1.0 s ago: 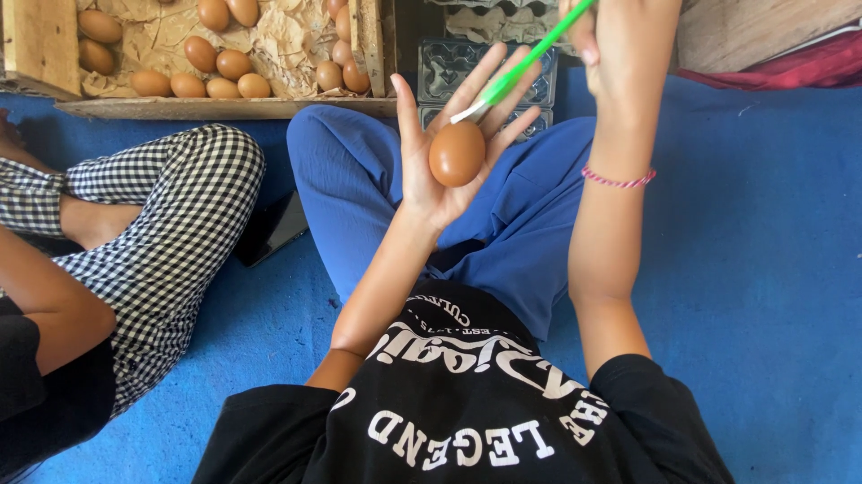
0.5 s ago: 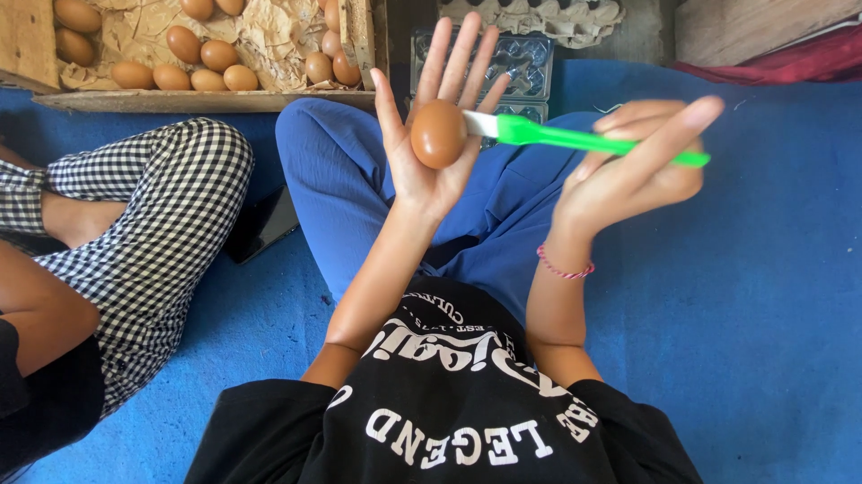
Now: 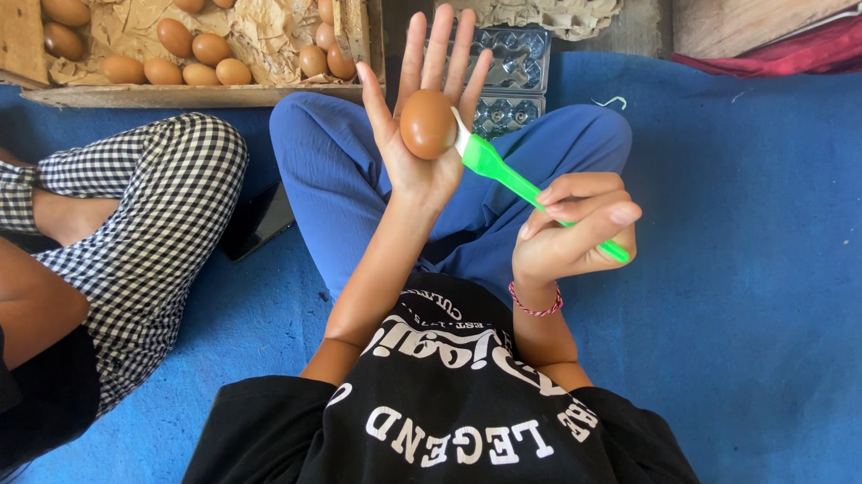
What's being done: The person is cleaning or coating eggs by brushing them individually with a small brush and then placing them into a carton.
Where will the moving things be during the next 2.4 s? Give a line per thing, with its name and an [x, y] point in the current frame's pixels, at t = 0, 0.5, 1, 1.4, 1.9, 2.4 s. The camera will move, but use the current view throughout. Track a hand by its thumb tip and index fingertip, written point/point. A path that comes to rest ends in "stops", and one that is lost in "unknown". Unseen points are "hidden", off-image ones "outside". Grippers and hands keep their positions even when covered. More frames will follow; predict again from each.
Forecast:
brown egg: [427, 124] [429, 123] [429, 126] [442, 138] [430, 130] [421, 121]
green brush with white bristles: [537, 196] [543, 196] [608, 120] [556, 55] [581, 86] [518, 175]
left hand: [357, 77]/[418, 16] [357, 73]/[421, 17] [368, 70]/[429, 18] [379, 70]/[467, 23] [367, 72]/[437, 14] [358, 73]/[412, 12]
right hand: [631, 214]/[561, 218] [656, 208]/[582, 209] [749, 99]/[648, 130] outside/[606, 13] [699, 26]/[599, 73] [607, 197]/[538, 206]

